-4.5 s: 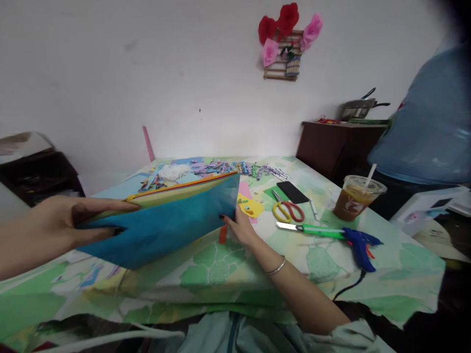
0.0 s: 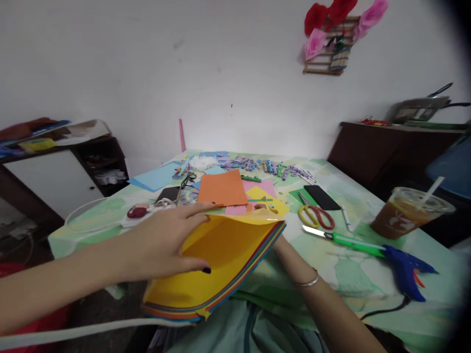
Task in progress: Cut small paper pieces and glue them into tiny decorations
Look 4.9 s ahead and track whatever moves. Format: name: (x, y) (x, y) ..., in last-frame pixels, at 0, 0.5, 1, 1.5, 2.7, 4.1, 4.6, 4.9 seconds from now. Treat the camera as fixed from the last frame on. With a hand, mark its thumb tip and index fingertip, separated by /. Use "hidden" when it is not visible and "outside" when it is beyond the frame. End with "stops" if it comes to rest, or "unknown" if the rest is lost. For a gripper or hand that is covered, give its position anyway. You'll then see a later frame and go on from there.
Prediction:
pack of colored paper: (213, 263) (220, 244) (217, 246) (211, 252) (208, 252) (212, 259) (212, 255) (213, 254)
red paper sheet: hidden hidden hidden hidden hidden (229, 258) (247, 254) (256, 246)
left hand: (207, 261)/(212, 221) (221, 305)/(241, 284) (217, 285)/(237, 252) (242, 244)/(254, 220) (229, 232)/(240, 211) (236, 237)/(245, 218) (243, 253)/(256, 232) (247, 262)/(261, 239)
right hand: (249, 214)/(247, 207) (254, 211)/(254, 206) (262, 256)/(256, 256) (249, 230)/(248, 230) (244, 229)/(242, 229) (248, 240)/(260, 233) (256, 246)/(259, 241) (259, 245)/(258, 239)

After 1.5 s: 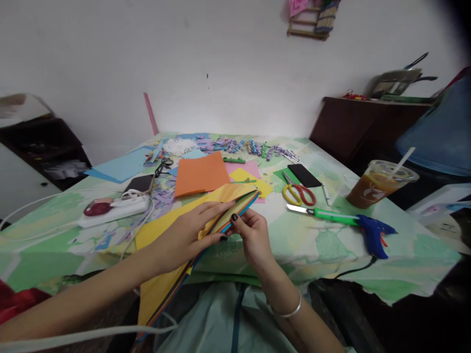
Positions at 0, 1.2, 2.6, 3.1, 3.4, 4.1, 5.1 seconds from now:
red paper sheet: hidden hidden (211, 247) (231, 240) (241, 231) (231, 238) (229, 229)
left hand: (223, 231)/(236, 204) (208, 220)/(220, 197) (217, 225)/(226, 203) (227, 240)/(240, 216) (232, 247)/(246, 223) (223, 237)/(237, 216) (220, 227)/(235, 208)
right hand: (231, 216)/(230, 216) (225, 216)/(224, 215) (231, 226)/(244, 216) (241, 230)/(243, 225) (244, 229)/(243, 222) (235, 229)/(233, 233) (227, 233)/(226, 242)

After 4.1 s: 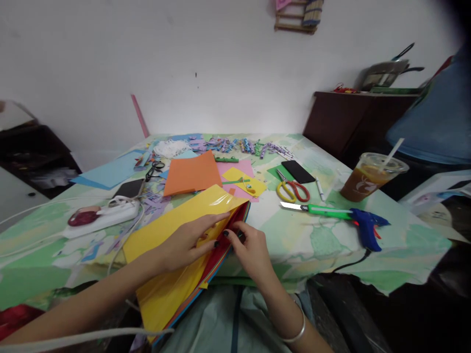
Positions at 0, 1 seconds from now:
red paper sheet: (223, 240) (222, 230)
left hand: (214, 240)/(229, 217) (211, 229)/(227, 209)
right hand: (227, 230)/(226, 235) (220, 235)/(220, 244)

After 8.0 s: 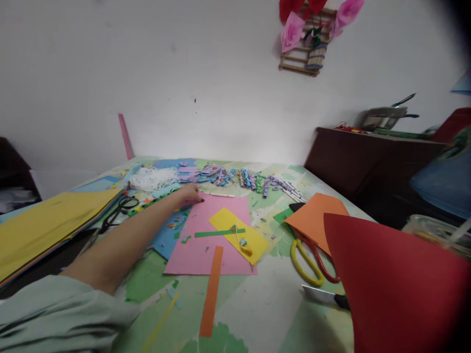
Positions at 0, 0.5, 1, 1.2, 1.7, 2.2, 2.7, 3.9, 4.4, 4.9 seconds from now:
red paper sheet: hidden hidden (260, 274) (249, 286) (241, 287) (241, 293) (240, 286) (240, 277) stops
pink paper sheet: (210, 235) (191, 221) stops
orange paper strip: (212, 290) (212, 290) (196, 267) (192, 260) (177, 235) stops
left hand: (202, 197)/(200, 195) (189, 187)/(187, 182) unknown

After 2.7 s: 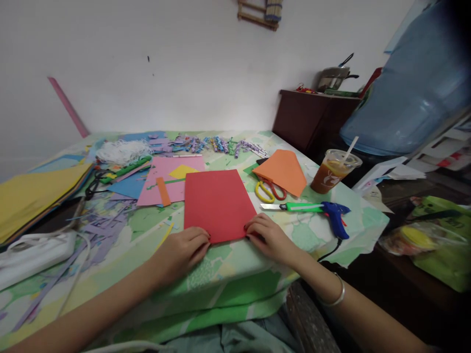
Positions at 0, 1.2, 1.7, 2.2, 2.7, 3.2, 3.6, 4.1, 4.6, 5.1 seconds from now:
left hand: (208, 243)/(210, 246) (205, 235)/(202, 242) (203, 237)/(195, 244) (197, 238)/(187, 245) (196, 243)/(220, 238) (192, 248)/(218, 240) (171, 253)/(196, 249) (181, 262)/(198, 243) (195, 245)/(198, 236) (200, 252)/(214, 244)
right hand: (248, 235)/(246, 239) (246, 226)/(257, 229) (250, 225)/(262, 228) (255, 224)/(263, 227) (256, 222)/(255, 221) (225, 269)/(224, 242) (253, 257)/(252, 233) (251, 254)/(250, 236) (221, 283)/(221, 249) (218, 278)/(217, 244)

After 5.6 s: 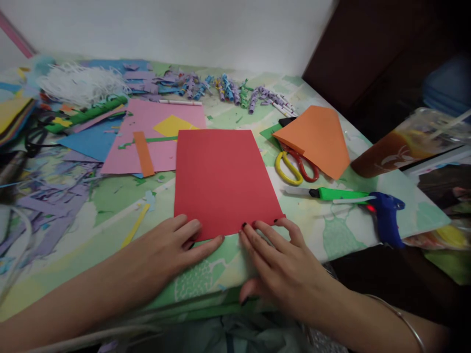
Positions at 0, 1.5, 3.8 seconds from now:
red paper sheet: (223, 181) (224, 179) (215, 187)
left hand: (187, 249)/(222, 241) (201, 263)/(215, 246) unknown
right hand: (238, 284)/(240, 236) (227, 239)/(232, 250) (371, 220)/(374, 223)

